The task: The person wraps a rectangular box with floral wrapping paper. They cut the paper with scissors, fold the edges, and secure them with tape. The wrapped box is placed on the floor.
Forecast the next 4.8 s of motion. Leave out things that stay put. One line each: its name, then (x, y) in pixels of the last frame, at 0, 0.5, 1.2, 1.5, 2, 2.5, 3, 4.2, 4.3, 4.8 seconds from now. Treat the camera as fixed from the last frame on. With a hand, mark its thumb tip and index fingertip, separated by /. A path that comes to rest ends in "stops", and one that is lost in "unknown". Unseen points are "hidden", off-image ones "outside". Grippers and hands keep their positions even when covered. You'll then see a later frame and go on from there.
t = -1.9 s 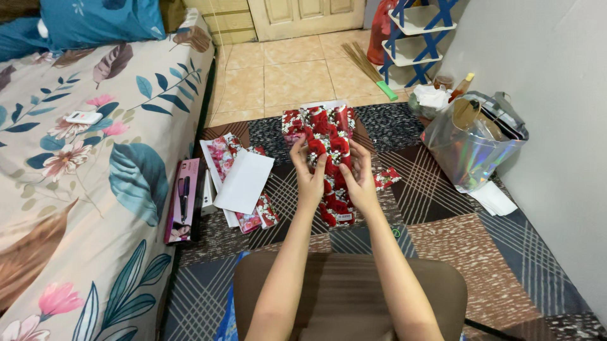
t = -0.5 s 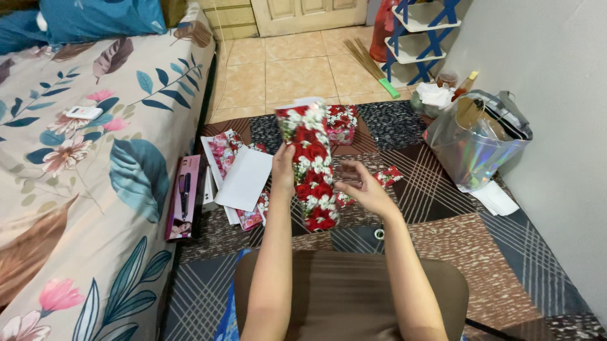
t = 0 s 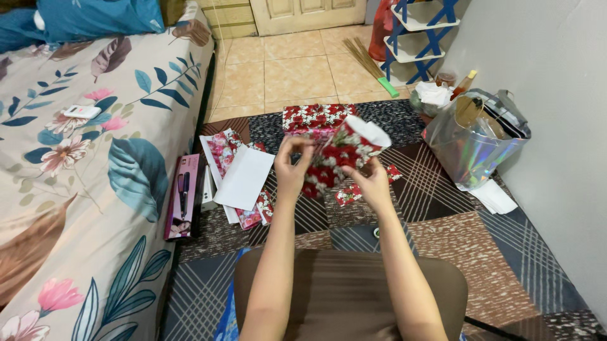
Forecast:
long box wrapped in red rose paper: (340, 158) (310, 140) (276, 150) (282, 153) (256, 185) (274, 143) (269, 143) (270, 147) (271, 147) (258, 140)
scissors with black and green handles: hidden hidden (381, 225) (354, 220) (352, 217) (361, 164) (364, 157) (370, 151) (371, 150) (350, 180)
left hand: (307, 148)/(306, 154) (314, 150)/(322, 145) (282, 153)/(289, 150) (287, 156)/(294, 151) (268, 178)/(267, 181) (277, 148)/(286, 143) (296, 156)/(301, 137) (322, 158)/(322, 141) (322, 162)/(322, 143) (311, 151)/(319, 147)
right hand: (345, 169)/(355, 154) (335, 152)/(337, 150) (383, 231)/(391, 227) (361, 209)/(363, 207) (355, 225)/(360, 208) (357, 165)/(358, 165) (339, 151)/(361, 146) (346, 148)/(368, 141) (346, 145)/(368, 139) (332, 191)/(344, 187)

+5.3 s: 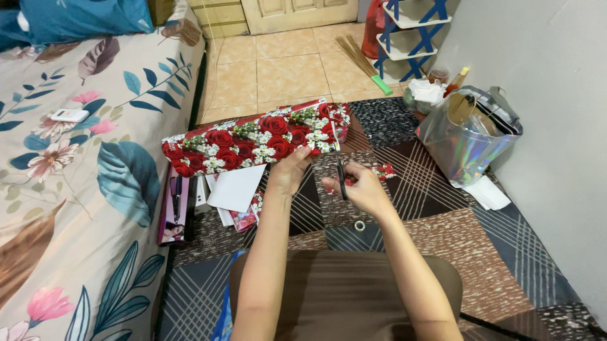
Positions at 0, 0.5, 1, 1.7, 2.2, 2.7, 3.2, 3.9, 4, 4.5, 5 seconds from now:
long box wrapped in red rose paper: (250, 139) (253, 138) (257, 139) (258, 138) (258, 139) (257, 141) (258, 148) (265, 145) (267, 144) (285, 155) (301, 155)
scissors with black and green handles: (340, 172) (341, 173) (346, 176) (343, 174) (345, 177) (345, 174) (349, 177) (351, 175) (350, 175) (369, 160) (367, 153)
left hand: (304, 151)/(313, 148) (304, 149)/(312, 145) (313, 153)/(315, 143) (311, 150)/(312, 140) (316, 157)/(312, 139) (319, 158)/(315, 141) (319, 168)/(318, 150) (320, 165)/(319, 147) (320, 166)/(318, 147) (300, 173)/(316, 162) (306, 172)/(321, 154)
right hand: (324, 183)/(336, 184) (325, 181)/(344, 189) (327, 183)/(335, 176) (327, 181)/(337, 187) (329, 183)/(337, 188) (328, 181)/(335, 186) (334, 178)/(337, 187) (335, 177)/(337, 182) (334, 177)/(339, 184) (342, 167)/(351, 158) (344, 155)/(337, 138)

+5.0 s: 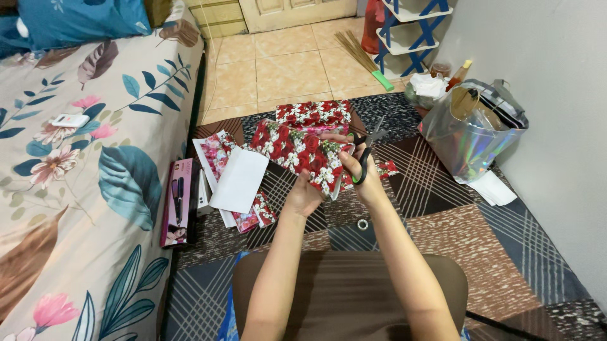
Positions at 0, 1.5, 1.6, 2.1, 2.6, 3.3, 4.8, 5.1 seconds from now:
long box wrapped in red rose paper: (300, 154) (350, 169) (348, 165) (332, 165) (329, 160) (326, 158) (337, 178) (337, 190)
scissors with black and green handles: (366, 152) (371, 219) stops
left hand: (305, 172)/(321, 152) (321, 183)/(322, 164) (326, 185)/(321, 162) (305, 156)/(326, 159) (319, 165)/(316, 154) (313, 169)/(301, 151) (335, 171)/(334, 162) (332, 171)/(335, 165)
right hand: (343, 155)/(336, 137) (345, 179)/(348, 159) (342, 180)/(343, 168) (337, 186)/(329, 178) (340, 162)/(339, 149) (338, 169)/(353, 151) (345, 179)/(353, 156) (345, 180)/(353, 150)

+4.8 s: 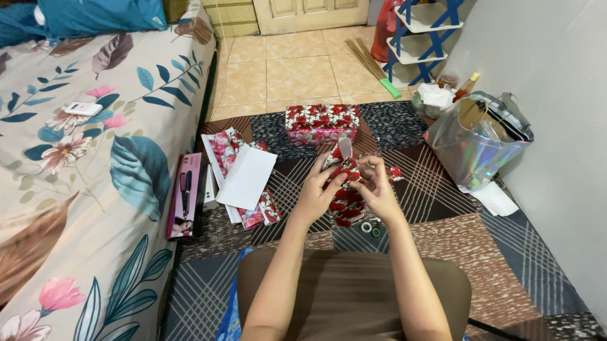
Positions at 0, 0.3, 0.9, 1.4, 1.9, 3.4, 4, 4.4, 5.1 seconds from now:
long box wrapped in red rose paper: (345, 183) (345, 194) (339, 214) (335, 214) (329, 211) (333, 176) (331, 187) (330, 187) (331, 193)
left hand: (344, 176)/(344, 167) (341, 176)/(344, 170) (343, 189)/(347, 181) (349, 198)/(350, 191) (341, 190)/(345, 179) (324, 163)/(319, 154) (326, 170)/(324, 168) (327, 175)/(327, 171) (332, 177)/(329, 172)
right hand: (353, 184)/(362, 163) (353, 186)/(363, 157) (346, 180)/(349, 158) (353, 173)/(349, 170) (355, 165)/(350, 157) (339, 173)/(337, 156) (338, 180)/(342, 162) (333, 183)/(340, 168) (336, 181)/(341, 169)

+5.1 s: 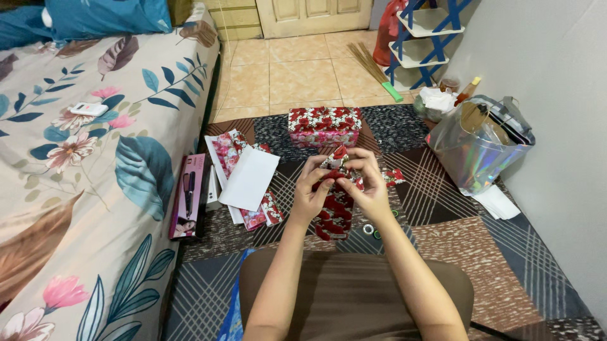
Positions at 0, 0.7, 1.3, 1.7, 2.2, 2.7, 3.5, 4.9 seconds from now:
long box wrapped in red rose paper: (335, 193) (333, 192) (344, 185) (349, 186) (350, 189) (346, 194) (338, 179) (342, 196)
left hand: (336, 178)/(333, 173) (334, 175)/(331, 170) (334, 172)/(335, 162) (354, 176)/(348, 160) (344, 163)/(328, 144) (334, 159)/(336, 158) (361, 187)/(320, 146) (335, 153)/(336, 152)
right hand: (340, 182)/(345, 170) (337, 183)/(345, 167) (359, 168)/(343, 168) (365, 169)/(347, 173) (368, 173)/(349, 182) (361, 179)/(346, 185) (377, 164)/(368, 161) (353, 168)/(361, 161)

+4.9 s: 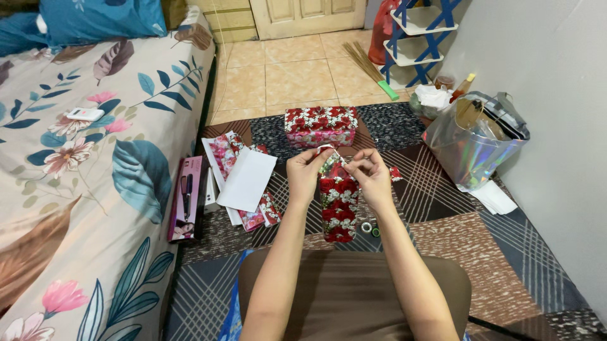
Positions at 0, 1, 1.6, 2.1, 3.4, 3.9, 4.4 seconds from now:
long box wrapped in red rose paper: (338, 194) (340, 186) (342, 178) (327, 170) (328, 175) (318, 185) (325, 202)
left hand: (330, 151)/(330, 150) (338, 170)/(336, 158) (362, 208)/(330, 151) (347, 194)/(313, 149) (331, 183)/(325, 176) (295, 194)/(302, 189) (297, 202)/(301, 203)
right hand: (348, 166)/(356, 158) (344, 161)/(354, 150) (346, 147)/(350, 147) (339, 176)/(340, 167) (332, 181)/(336, 176) (334, 199)/(337, 183) (318, 214)/(321, 192)

